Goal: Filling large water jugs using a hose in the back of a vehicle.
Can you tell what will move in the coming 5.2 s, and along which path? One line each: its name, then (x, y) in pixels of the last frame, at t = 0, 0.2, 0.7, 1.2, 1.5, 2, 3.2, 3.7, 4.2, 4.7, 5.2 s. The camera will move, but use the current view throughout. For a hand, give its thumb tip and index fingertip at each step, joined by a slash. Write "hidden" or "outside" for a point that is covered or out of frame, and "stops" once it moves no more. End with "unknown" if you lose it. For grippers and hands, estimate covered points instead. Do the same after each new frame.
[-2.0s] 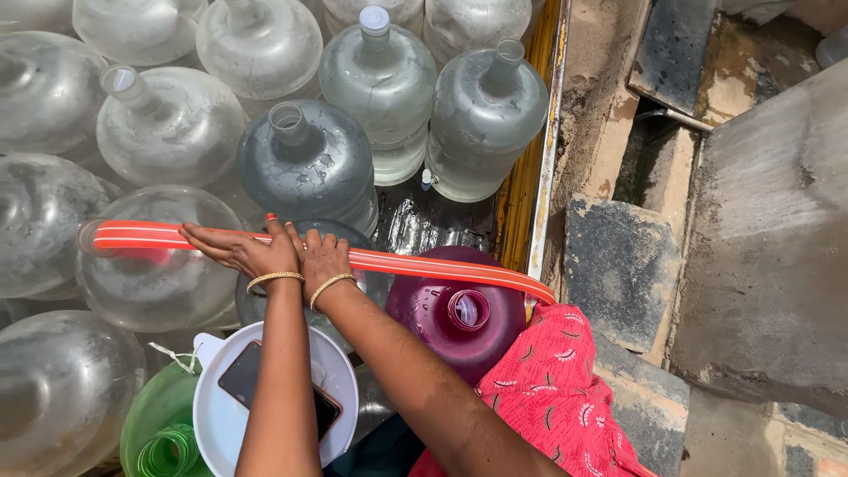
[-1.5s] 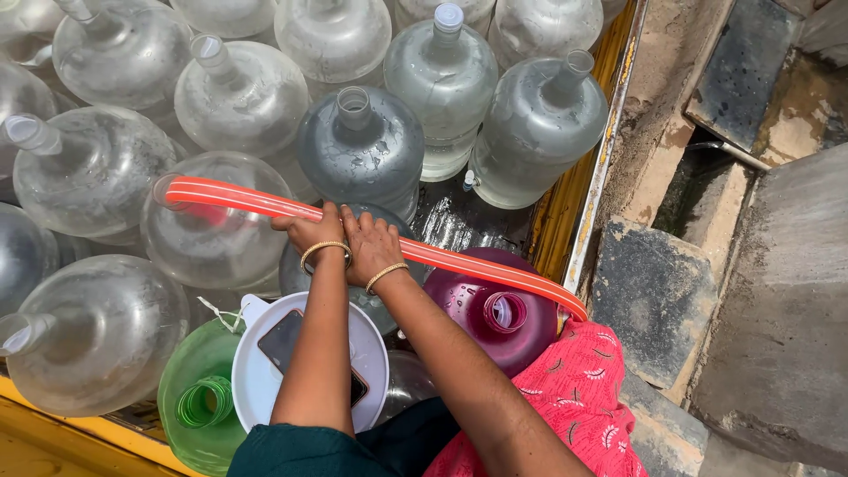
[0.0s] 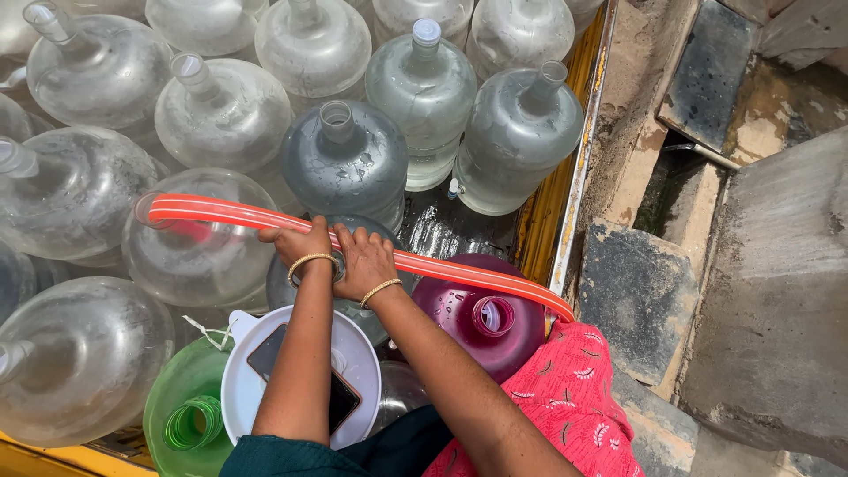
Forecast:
orange hose with white stripes: (382, 256) (385, 255) (387, 255) (378, 250) (372, 242) (370, 241) (378, 245) (383, 249) (383, 249) (384, 248) (393, 253)
left hand: (318, 219)/(275, 226) (320, 218)/(276, 226) (323, 218)/(284, 228) (328, 221)/(290, 235) (333, 214)/(294, 221) (332, 216)/(294, 227) (333, 215)/(294, 226) stops
right hand: (328, 279)/(337, 222) (329, 282)/(345, 226) (331, 282)/(342, 227) (336, 281)/(347, 230) (340, 267)/(357, 218) (338, 273)/(355, 223) (336, 272)/(354, 220) (334, 276)/(353, 223) (334, 279)/(354, 224) (335, 280)/(355, 223) (340, 285)/(356, 221)

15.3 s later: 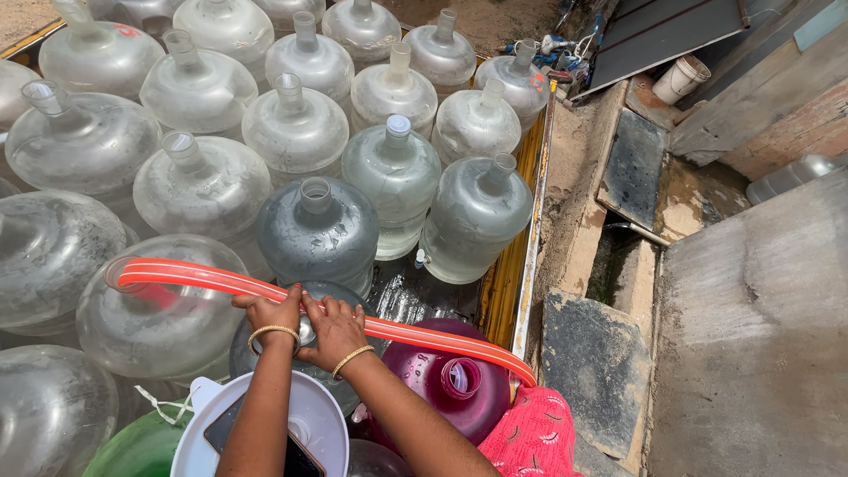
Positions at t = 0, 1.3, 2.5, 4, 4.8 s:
right hand: (295, 359)/(307, 292) (295, 360)/(308, 292) (300, 360)/(325, 291) (356, 346)/(382, 333) (371, 353)/(396, 337)

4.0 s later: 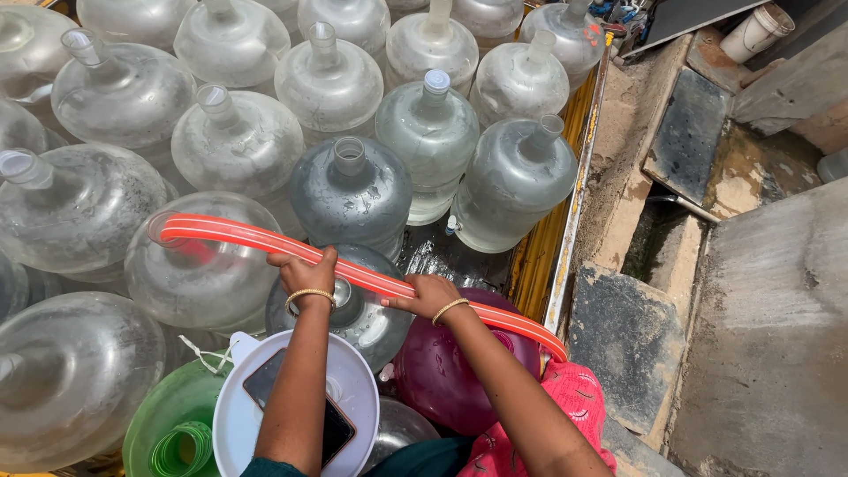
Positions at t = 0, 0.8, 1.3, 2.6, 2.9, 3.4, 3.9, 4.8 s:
left hand: (333, 249)/(288, 254) (333, 246)/(288, 256) (331, 252)/(284, 262) (339, 255)/(296, 263) (342, 254)/(297, 261) (343, 253)/(301, 261) (344, 256)/(301, 262) (349, 256)/(307, 264)
right hand: (384, 307)/(409, 295) (398, 315)/(423, 299) (421, 333)/(415, 291) (461, 383)/(478, 325) (479, 370)/(489, 327) (476, 375)/(485, 325) (511, 357)/(489, 353) (392, 401)/(381, 390)

